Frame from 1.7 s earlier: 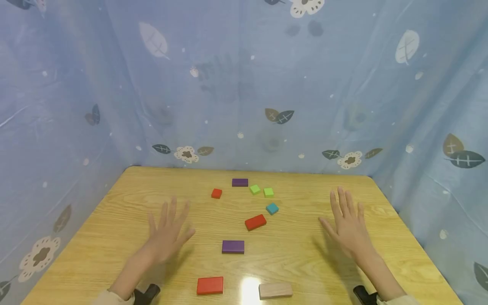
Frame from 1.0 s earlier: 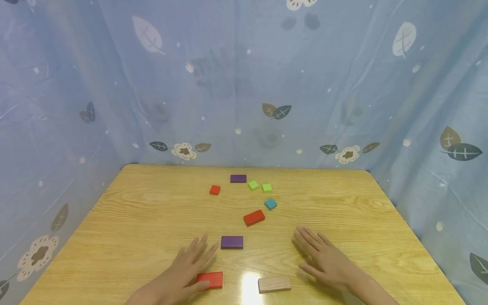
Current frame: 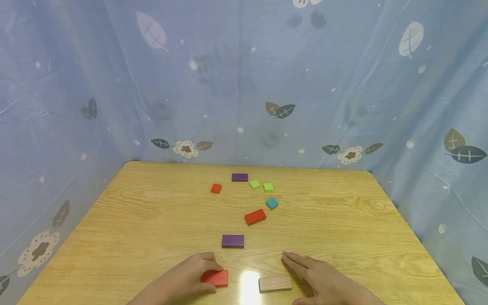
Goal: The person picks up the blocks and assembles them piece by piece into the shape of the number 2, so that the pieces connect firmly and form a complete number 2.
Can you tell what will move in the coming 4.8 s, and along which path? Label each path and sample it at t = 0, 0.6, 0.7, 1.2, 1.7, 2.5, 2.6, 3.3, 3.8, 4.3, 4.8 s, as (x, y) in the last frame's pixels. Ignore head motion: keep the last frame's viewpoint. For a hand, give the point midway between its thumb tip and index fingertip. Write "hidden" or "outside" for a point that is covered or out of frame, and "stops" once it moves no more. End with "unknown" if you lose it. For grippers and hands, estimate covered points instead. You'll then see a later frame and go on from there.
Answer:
red rectangular block: (216, 278) (221, 276) (222, 276) (225, 277) (231, 276) (234, 281) stops
left hand: (222, 284) (227, 281) (228, 281) (232, 282) (237, 281) (240, 286) (241, 287) stops
right hand: (288, 280) (288, 280) (288, 279) (288, 279) (288, 278) (288, 277) (288, 277) (278, 287) (282, 285) (276, 286) (272, 288)

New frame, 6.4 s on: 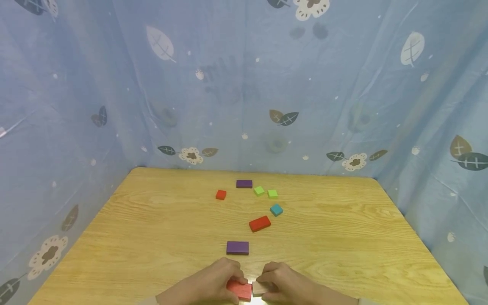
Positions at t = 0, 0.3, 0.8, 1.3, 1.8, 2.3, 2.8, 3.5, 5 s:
left hand: (245, 298) (245, 299) (247, 298) (247, 299) (246, 301) (240, 268) (231, 235) (238, 248) (243, 251)
right hand: (263, 296) (258, 294) (249, 296) (248, 292) (249, 295) (247, 296) (252, 293) stops

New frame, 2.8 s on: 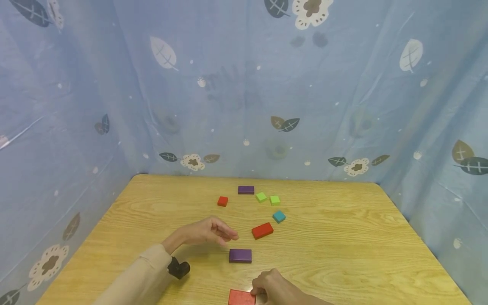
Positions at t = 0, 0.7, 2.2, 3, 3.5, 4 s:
purple rectangular block: (240, 256) (241, 256) (244, 258) (244, 258) (247, 260) (246, 268)
left hand: (233, 242) (241, 255) (245, 259) (244, 259) (247, 263) (247, 270)

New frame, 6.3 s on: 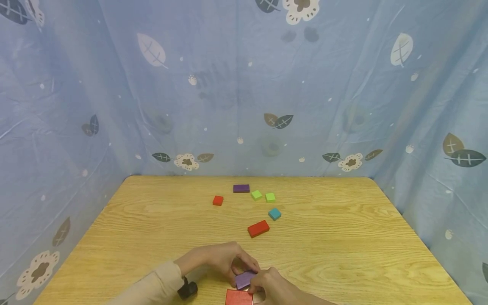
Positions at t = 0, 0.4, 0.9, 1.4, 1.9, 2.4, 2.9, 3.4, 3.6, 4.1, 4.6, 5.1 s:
left hand: (249, 283) (247, 283) (247, 282) (245, 279) (237, 271) (230, 259) (232, 272) (239, 287) (239, 290) (241, 296) stops

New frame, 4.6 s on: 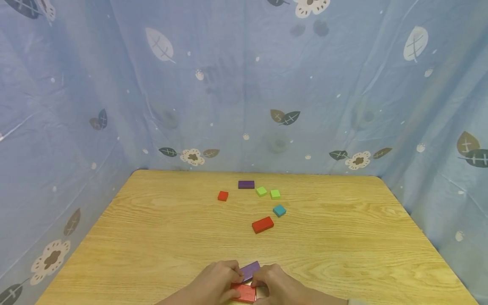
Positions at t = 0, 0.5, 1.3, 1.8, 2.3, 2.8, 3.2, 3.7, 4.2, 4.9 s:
red rectangular block: (263, 225) (263, 225) (263, 225) (263, 225) (263, 225) (263, 225) (262, 224) (266, 228) (267, 235) (267, 246)
right hand: (252, 300) (249, 298) (274, 232) (271, 225) (265, 222) (264, 223) (266, 225) (270, 229) (271, 236) (271, 246)

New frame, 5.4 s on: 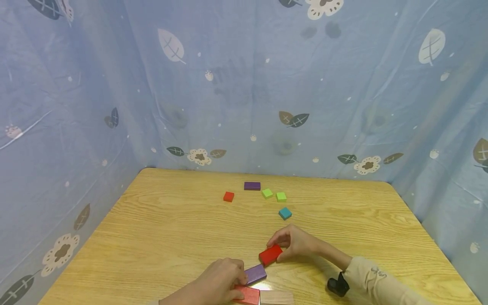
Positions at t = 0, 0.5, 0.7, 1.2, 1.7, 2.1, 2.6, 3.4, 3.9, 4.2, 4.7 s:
right hand: (274, 255) (273, 256) (273, 256) (272, 257) (272, 256) (271, 257) (271, 256) (289, 214) (291, 209) (290, 212) (289, 213)

